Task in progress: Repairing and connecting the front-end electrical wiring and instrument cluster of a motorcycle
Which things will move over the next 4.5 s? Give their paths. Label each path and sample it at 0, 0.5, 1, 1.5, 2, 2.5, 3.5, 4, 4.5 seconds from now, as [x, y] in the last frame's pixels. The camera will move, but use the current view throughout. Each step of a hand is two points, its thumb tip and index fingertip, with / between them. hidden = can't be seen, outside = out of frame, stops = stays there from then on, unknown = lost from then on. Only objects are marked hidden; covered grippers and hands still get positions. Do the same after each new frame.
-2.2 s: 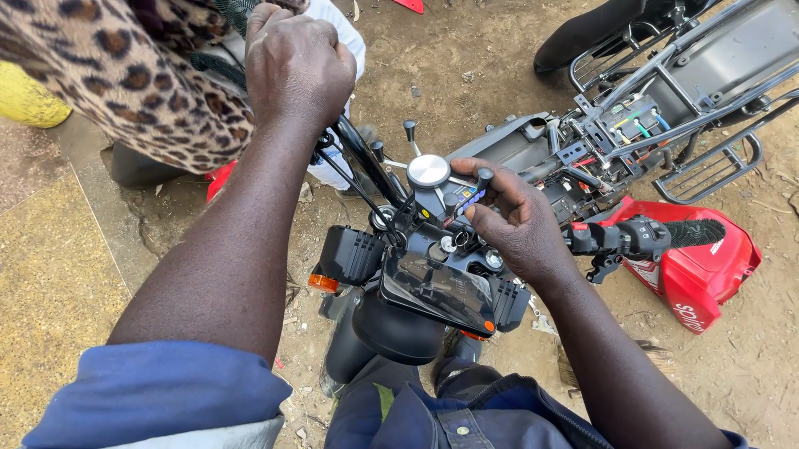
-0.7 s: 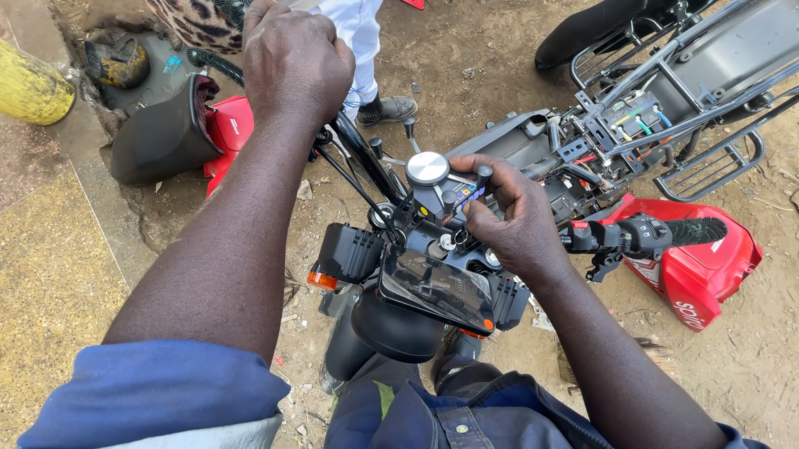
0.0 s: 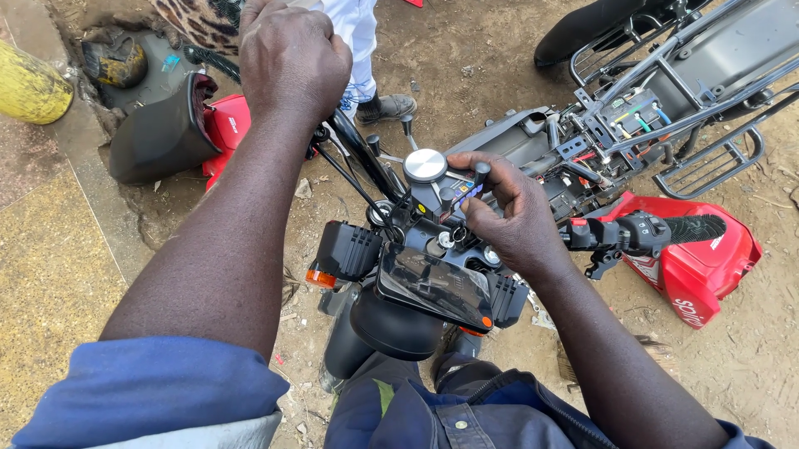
right hand: [468, 205]/[451, 163] [487, 270]/[474, 239] [513, 306]/[499, 291] [516, 302]/[503, 289] [512, 270]/[494, 261] [480, 190]/[458, 155] stops

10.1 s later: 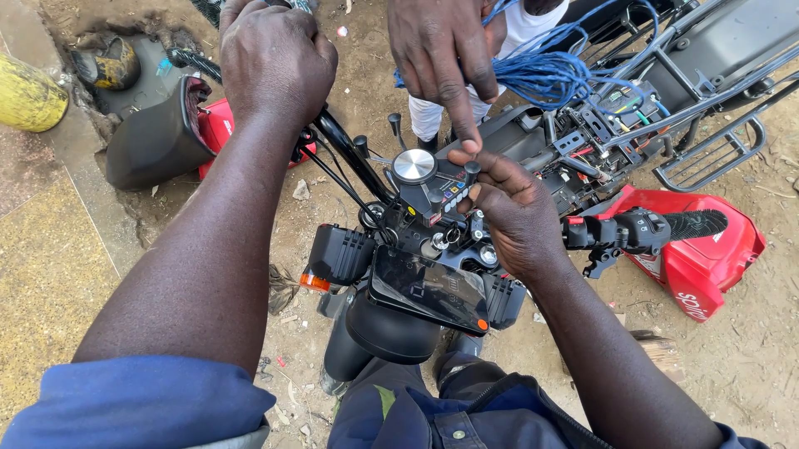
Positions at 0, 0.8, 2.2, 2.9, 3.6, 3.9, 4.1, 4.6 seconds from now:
right hand: [471, 194]/[459, 158] [474, 191]/[456, 159] [472, 189]/[458, 160] [459, 201]/[454, 156] stops

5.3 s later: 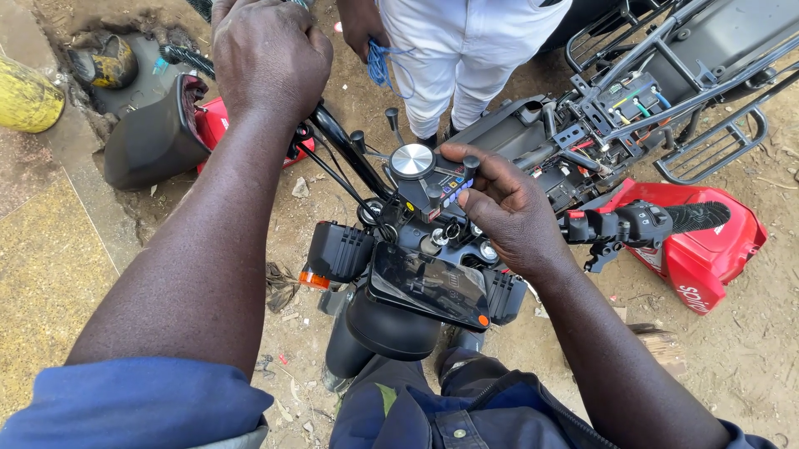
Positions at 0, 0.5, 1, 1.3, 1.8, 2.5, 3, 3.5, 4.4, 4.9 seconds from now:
left hand: [311, 25]/[303, 38] [314, 26]/[301, 44] [313, 28]/[302, 43] [315, 30]/[299, 39] [314, 29]/[296, 44] [315, 31]/[303, 42] [315, 28]/[301, 39] [313, 25]/[300, 36] [313, 33]/[303, 49] [437, 213]/[401, 163]
right hand: [456, 195]/[444, 151] [464, 201]/[442, 153] [462, 199]/[444, 153] [461, 195]/[444, 152] [462, 195]/[445, 154] [455, 199]/[448, 152] [450, 205]/[445, 154] [449, 205]/[450, 149] [661, 189]/[646, 182] [659, 181]/[642, 177]

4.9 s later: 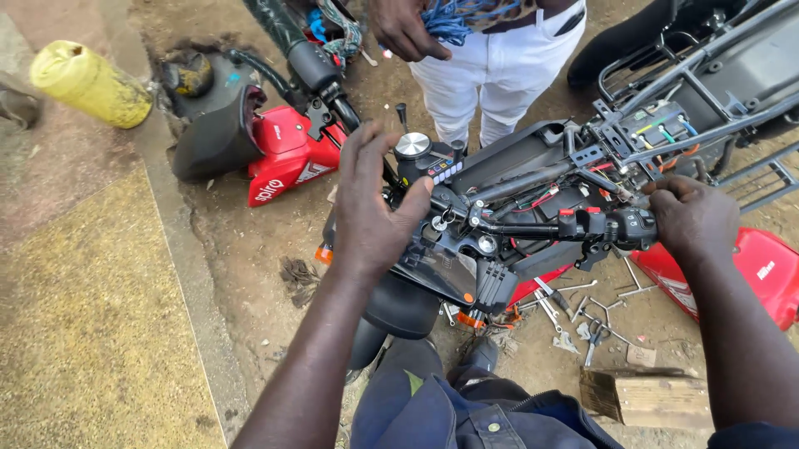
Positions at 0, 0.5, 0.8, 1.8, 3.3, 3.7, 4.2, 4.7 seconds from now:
motorcycle handlebar with instrument cluster: [439, 216] [441, 217] [442, 220] [438, 224] [446, 227] [444, 231] [442, 235] [441, 237]
left hand: [424, 183]/[398, 140] [434, 200]/[409, 163] [430, 198]/[407, 167] [431, 204]/[407, 175] [431, 204]/[411, 174] [417, 210]/[410, 173] stops

